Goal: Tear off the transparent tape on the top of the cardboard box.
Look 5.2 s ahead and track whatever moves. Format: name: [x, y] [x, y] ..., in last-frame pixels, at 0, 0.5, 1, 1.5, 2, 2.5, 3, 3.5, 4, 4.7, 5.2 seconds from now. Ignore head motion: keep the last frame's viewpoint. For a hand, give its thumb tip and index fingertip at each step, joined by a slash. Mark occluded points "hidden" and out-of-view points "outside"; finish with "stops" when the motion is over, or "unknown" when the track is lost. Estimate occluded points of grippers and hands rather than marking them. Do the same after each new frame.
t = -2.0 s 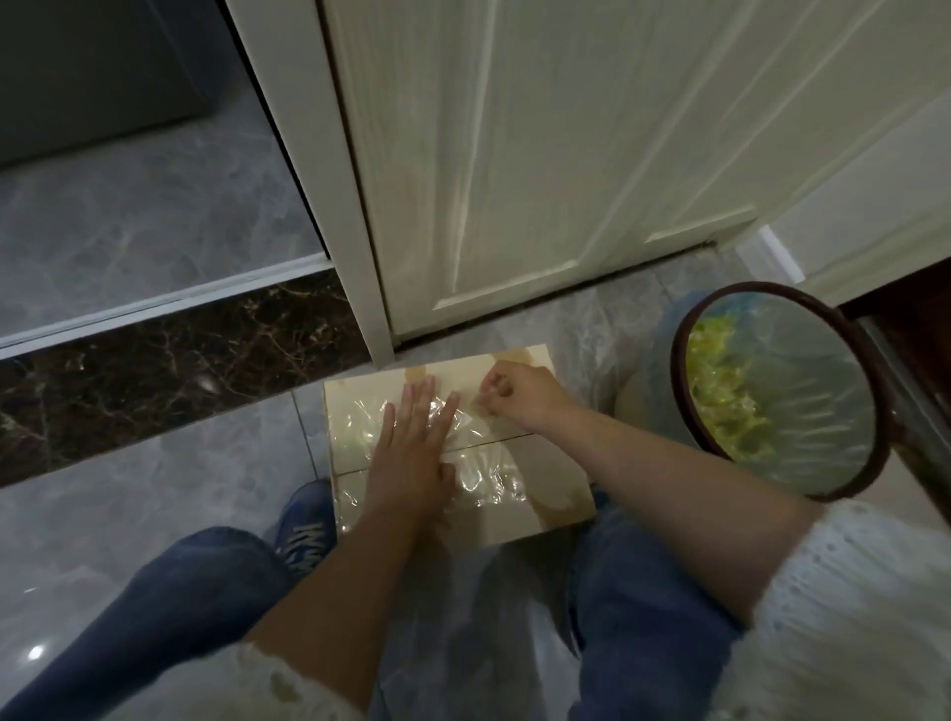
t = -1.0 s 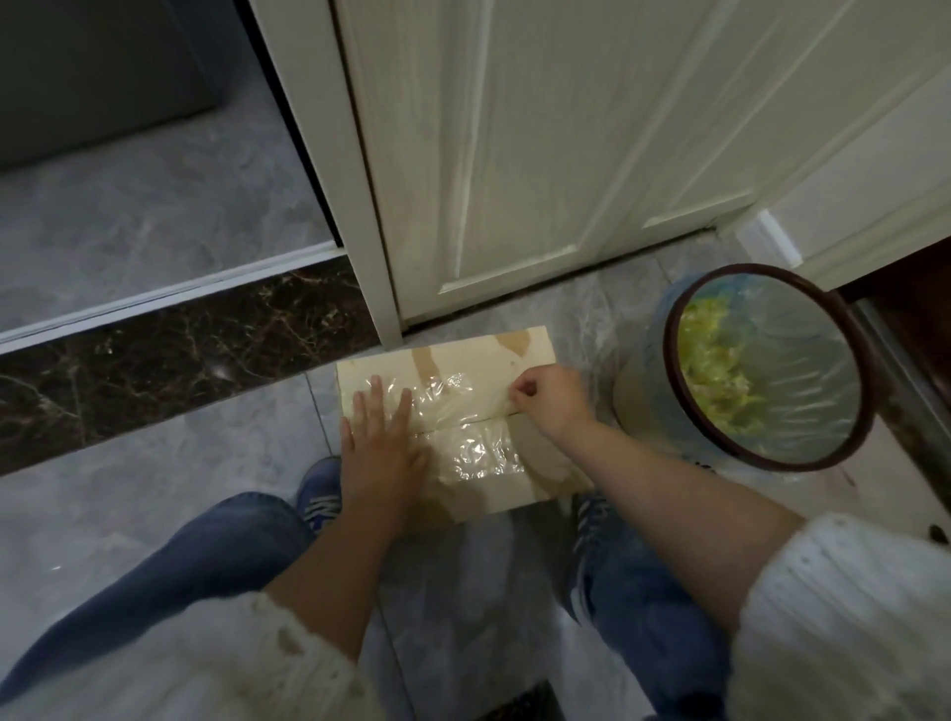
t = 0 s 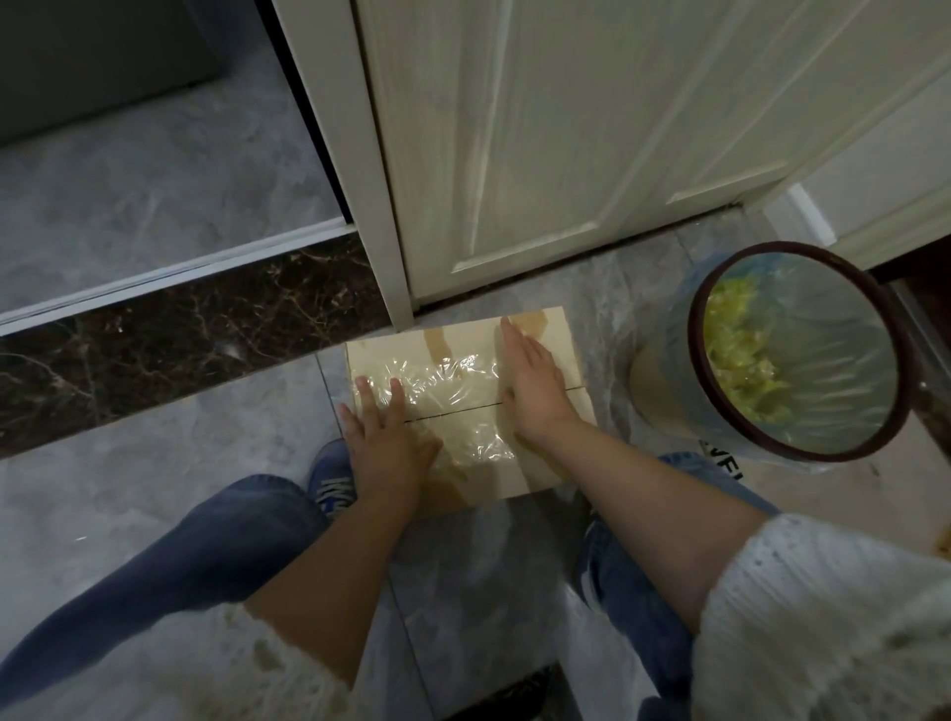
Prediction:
small piece of transparent tape: [486, 439] [486, 439] [486, 439] [486, 439] [486, 439] [492, 422] [489, 420] [493, 421] [507, 418] [499, 422] [500, 428]
right hand: [517, 387]/[509, 321] [515, 367]/[499, 364] [533, 373]/[524, 344] [525, 390]/[520, 379] [522, 388]/[512, 394] [515, 392]/[506, 397] [515, 401]/[504, 395] [530, 403]/[517, 401] [527, 411]/[526, 405] [517, 417]/[510, 414] [515, 437]/[514, 411]

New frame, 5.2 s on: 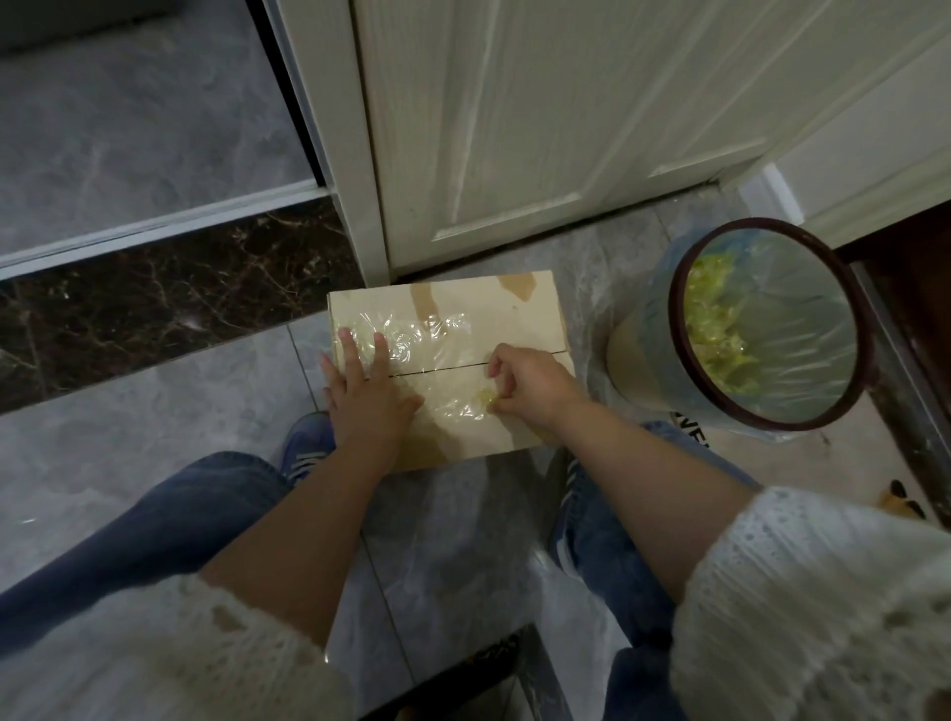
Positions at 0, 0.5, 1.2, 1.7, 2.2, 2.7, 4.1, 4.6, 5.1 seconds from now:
small piece of transparent tape: [484, 398] [495, 403] [517, 337] [782, 256] [763, 333] [758, 333] [738, 317] [730, 326] [722, 343]
right hand: [497, 409]/[496, 383] [504, 413]/[508, 401] [511, 332]/[509, 323] [770, 250]/[780, 239] [754, 342]/[778, 309] [761, 342]/[772, 332] [732, 303]/[741, 315] [713, 323]/[727, 325] [707, 340]/[726, 342]

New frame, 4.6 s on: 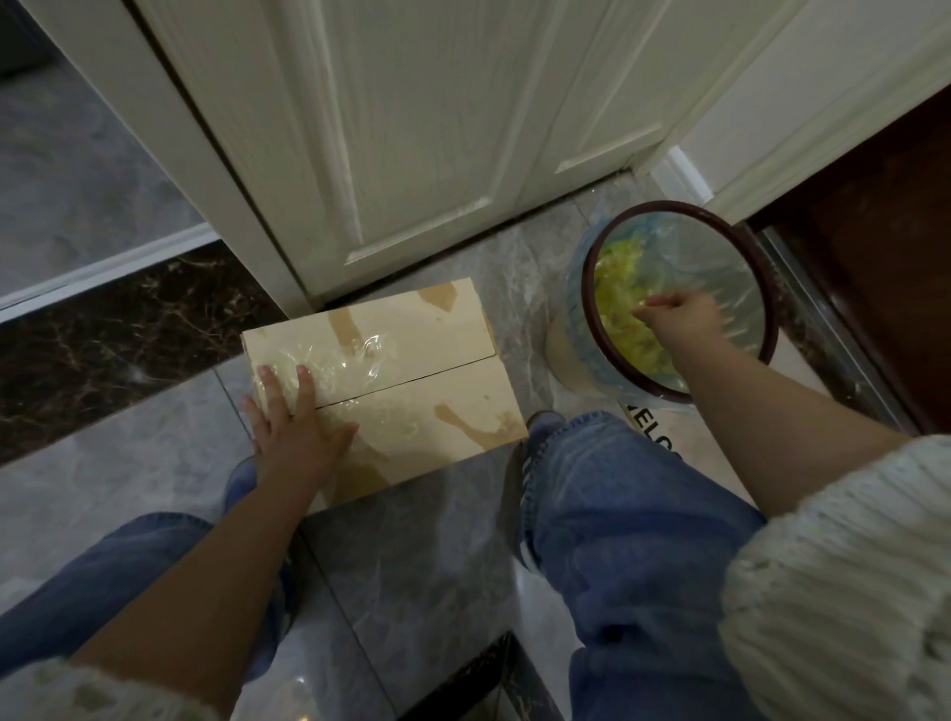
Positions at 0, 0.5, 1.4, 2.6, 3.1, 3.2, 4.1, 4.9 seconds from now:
left hand: [353, 426]/[300, 369] [353, 426]/[297, 369] [353, 419]/[296, 364] [350, 418]/[327, 355] [351, 417]/[326, 355] [352, 416]/[326, 355] [354, 420]/[325, 357] [355, 417]/[338, 356]
right hand: [629, 308]/[642, 307] [626, 325]/[642, 324] [483, 271]/[482, 261] [396, 365]/[365, 322] [398, 380]/[358, 344] [396, 390]/[363, 356] [412, 372]/[396, 365] [397, 345]/[391, 351]

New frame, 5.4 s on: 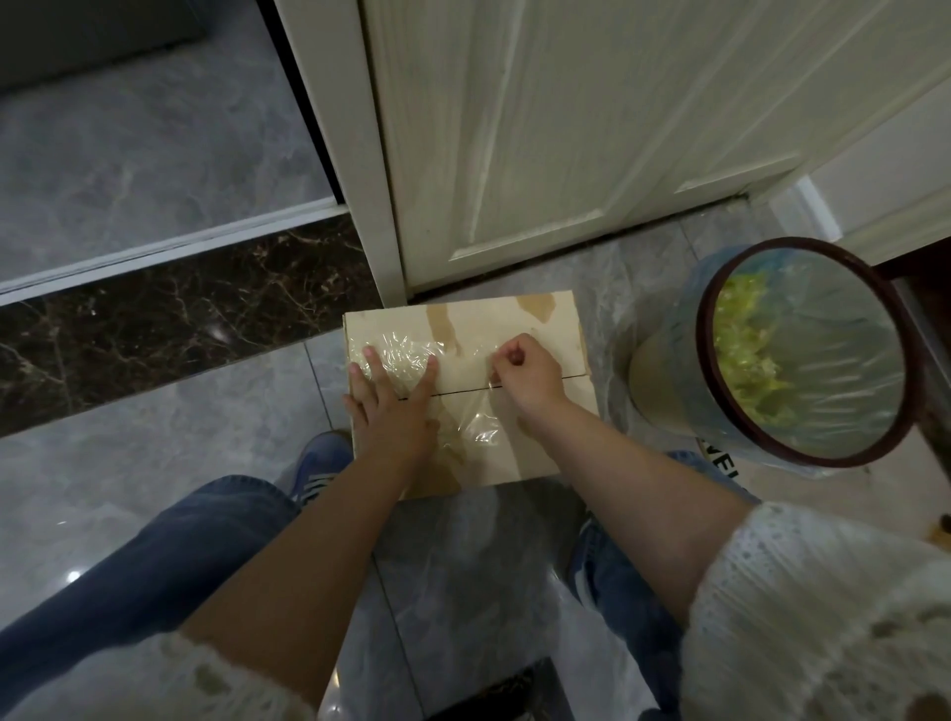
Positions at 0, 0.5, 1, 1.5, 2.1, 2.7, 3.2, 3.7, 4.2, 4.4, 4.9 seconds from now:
scrap of transparent tape: [484, 366] [495, 402] [482, 419] [481, 421] [501, 409] [539, 352] [721, 313] [559, 367] [570, 359] [675, 270] [809, 367]
left hand: [436, 412]/[428, 351] [429, 420]/[416, 365] [440, 454]/[389, 380] [439, 460]/[370, 381] [441, 458]/[356, 383] stops
right hand: [499, 358]/[498, 359] [510, 382]/[516, 343] [483, 414]/[480, 398] [494, 398]/[486, 403] [511, 378]/[499, 390] [544, 342]/[535, 343] [710, 324]/[716, 323] [560, 358]/[537, 367] [575, 328]/[526, 345] [664, 266]/[652, 232] [791, 334]/[799, 348]

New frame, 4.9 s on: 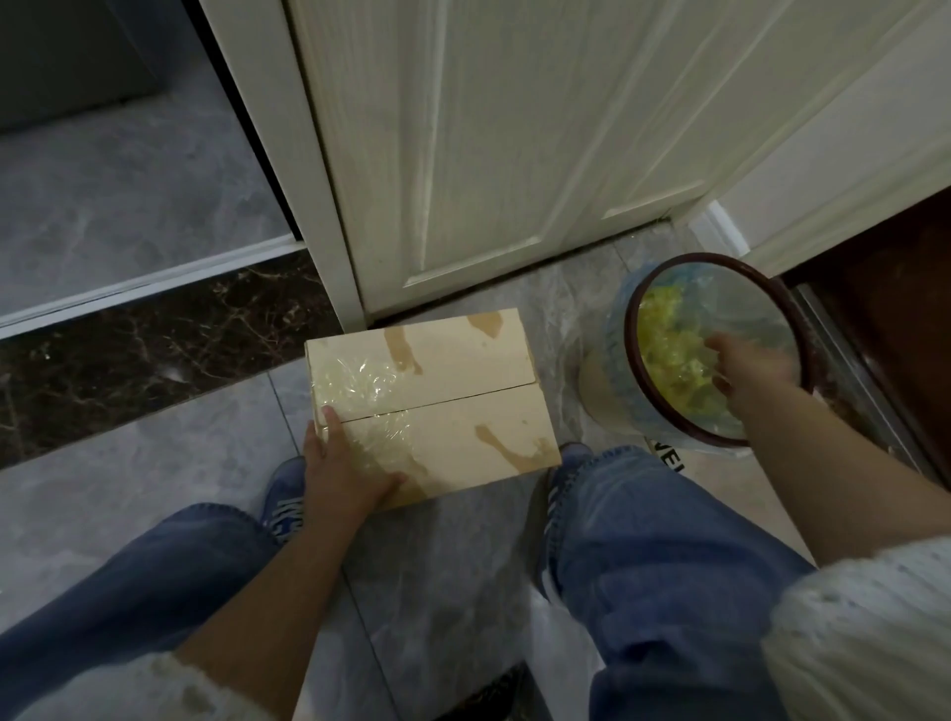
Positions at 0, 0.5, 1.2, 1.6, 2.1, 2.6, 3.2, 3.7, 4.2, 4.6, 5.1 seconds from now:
cardboard box: [428, 404] [428, 404] [445, 400] [463, 399] stops
left hand: [406, 469]/[323, 403] [406, 470]/[321, 404] [419, 468]/[339, 397] [438, 466]/[358, 391] [429, 463]/[357, 391] [422, 463]/[357, 389] [418, 471]/[359, 390] [420, 468]/[359, 389] [423, 468]/[354, 392] stops
right hand: [703, 334]/[713, 346] [709, 360]/[710, 356] [634, 304]/[636, 327] [474, 374]/[465, 349] [445, 390]/[441, 336] [442, 388]/[437, 350] [438, 392]/[434, 361] [438, 388]/[431, 357] [433, 356]/[430, 358] [437, 352]/[438, 357] [440, 356]/[432, 344]

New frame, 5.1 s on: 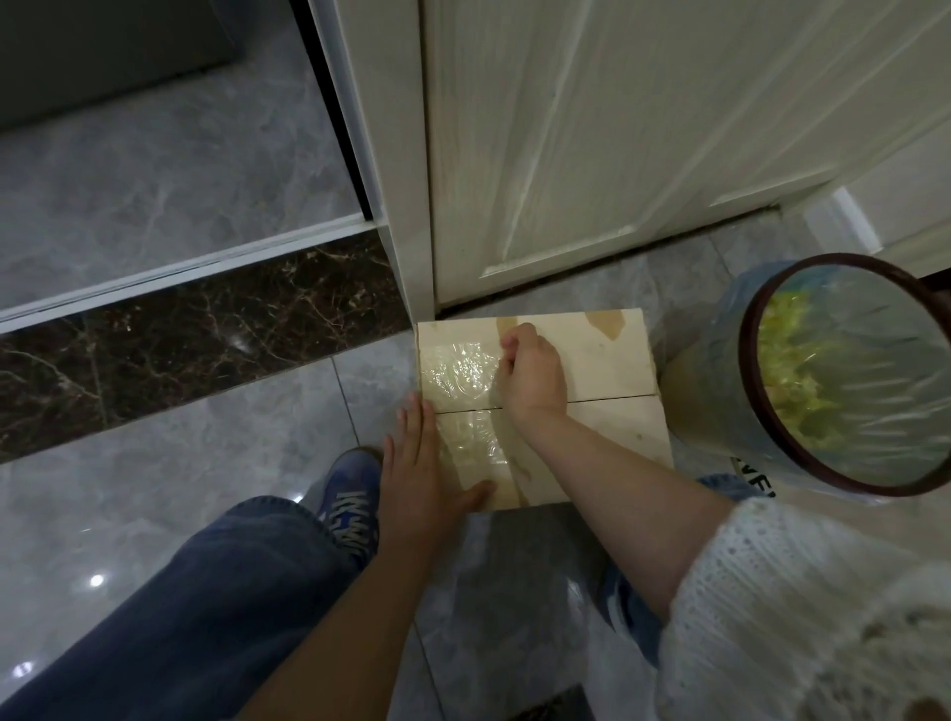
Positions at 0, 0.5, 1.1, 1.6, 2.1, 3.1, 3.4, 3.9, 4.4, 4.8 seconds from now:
left hand: [494, 476]/[419, 397] [493, 475]/[415, 397] [496, 473]/[416, 395] [491, 475]/[415, 395] [496, 475]/[416, 396] [452, 390]/[452, 334] [449, 391]/[453, 332] [447, 393]/[453, 333] [454, 431]/[449, 387] [493, 473]/[502, 428]
right hand: [516, 357]/[508, 343] [512, 366]/[502, 356] [485, 363]/[495, 355] [494, 358]/[496, 358] [494, 364]/[496, 360] [489, 355]/[496, 357] [489, 363]/[494, 366] [493, 360]/[498, 363] [498, 349]/[500, 343] [471, 348]/[474, 349]

